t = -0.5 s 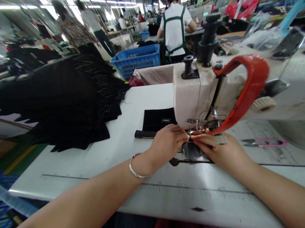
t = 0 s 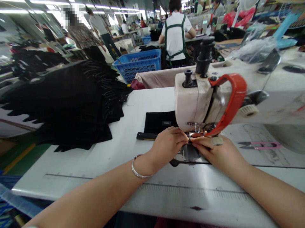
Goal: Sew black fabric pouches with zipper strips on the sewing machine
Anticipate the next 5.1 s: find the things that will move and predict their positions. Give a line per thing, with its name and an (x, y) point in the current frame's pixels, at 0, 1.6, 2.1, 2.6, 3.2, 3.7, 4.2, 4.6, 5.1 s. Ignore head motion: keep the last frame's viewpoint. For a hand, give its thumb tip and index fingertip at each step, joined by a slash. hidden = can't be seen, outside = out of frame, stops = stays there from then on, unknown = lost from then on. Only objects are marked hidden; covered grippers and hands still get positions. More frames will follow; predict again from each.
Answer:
black fabric pouch with zipper strip: (51, 91) (51, 91) (51, 91) (58, 90) (168, 174) outside outside outside (182, 227)
right hand: (196, 143)/(193, 142) (204, 150)/(198, 145) unknown

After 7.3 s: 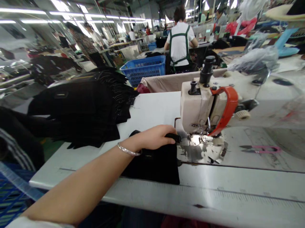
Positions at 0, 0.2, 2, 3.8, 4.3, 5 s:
black fabric pouch with zipper strip: (153, 160) (158, 167) (170, 155) (166, 147) stops
left hand: (176, 142)/(179, 139) (181, 143)/(182, 140) (188, 129)/(189, 128) (186, 166)/(197, 145) (183, 164)/(196, 145) (183, 163)/(196, 145)

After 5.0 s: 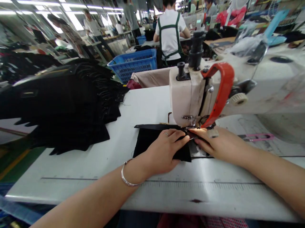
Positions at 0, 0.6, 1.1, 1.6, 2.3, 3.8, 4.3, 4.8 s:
black fabric pouch with zipper strip: (160, 141) (160, 139) (159, 139) (160, 139) (168, 138) (163, 136) (163, 132) (161, 137)
left hand: (179, 158)/(190, 138) (178, 156)/(190, 137) (179, 157)/(191, 137) (178, 157)/(191, 138) (177, 131)/(182, 132) (152, 144)/(148, 124) (146, 133)/(142, 130) (139, 129)/(137, 124)

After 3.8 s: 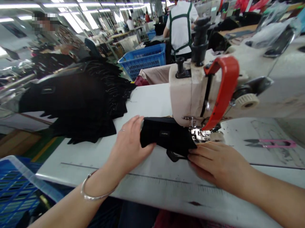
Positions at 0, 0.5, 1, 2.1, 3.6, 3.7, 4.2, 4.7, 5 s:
left hand: (155, 142)/(152, 122) (149, 131)/(146, 127) (143, 126)/(142, 121) (180, 147)/(188, 147) (188, 152)/(193, 153) (188, 152)/(193, 153) (190, 148)/(192, 149) (190, 151)/(193, 153) (191, 152)/(194, 154)
right hand: (194, 162)/(188, 160) (196, 162)/(188, 161) (196, 163)/(188, 162) (196, 168)/(193, 169) (204, 161)/(198, 160) (205, 160)/(198, 159) (206, 160)/(195, 156) (206, 160)/(195, 157) (208, 158)/(196, 154)

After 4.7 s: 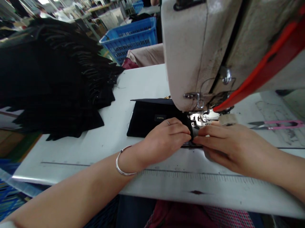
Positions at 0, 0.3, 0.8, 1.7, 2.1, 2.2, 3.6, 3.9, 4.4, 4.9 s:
black fabric pouch with zipper strip: (157, 118) (157, 119) (157, 115) (155, 103) (148, 110) (146, 122) (175, 162) (178, 162) (176, 161) (178, 163)
left hand: (189, 139)/(193, 141) (190, 140)/(193, 142) (186, 143)/(191, 142) (184, 120)/(188, 122) (181, 122)/(184, 117) (179, 122)/(183, 117) (176, 130)/(189, 124) (178, 128)/(185, 123) (174, 130)/(188, 123) (177, 132)/(188, 125)
right hand: (207, 147)/(194, 145) (210, 145)/(196, 142) (204, 146)/(191, 140) (200, 135)/(190, 126) (200, 137)/(191, 129) (200, 137)/(191, 129) (199, 136)/(191, 128) (200, 136)/(191, 126) (204, 138)/(192, 128) (204, 142)/(192, 138)

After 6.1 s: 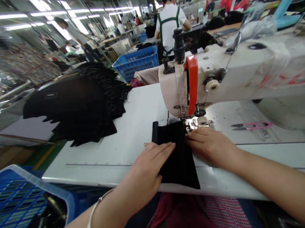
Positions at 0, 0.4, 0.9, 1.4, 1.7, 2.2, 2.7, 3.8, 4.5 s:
black fabric pouch with zipper strip: (174, 154) (174, 152) (172, 148) (170, 148) (170, 149) (170, 149) (170, 149) (173, 153) (171, 154)
left hand: (152, 174)/(176, 146) (160, 176)/(183, 151) (166, 166)/(183, 150) (183, 171)/(187, 167) (187, 182)/(196, 180) (186, 185)/(195, 183) (189, 184)/(193, 184) (172, 153)/(181, 155) (182, 158)/(193, 147)
right hand: (191, 146)/(184, 143) (196, 146)/(189, 143) (200, 149)/(187, 143) (199, 184)/(195, 182) (198, 189)/(195, 188) (200, 190)/(194, 187) (203, 191)/(199, 187) (204, 194)/(191, 188) (203, 186)/(192, 186)

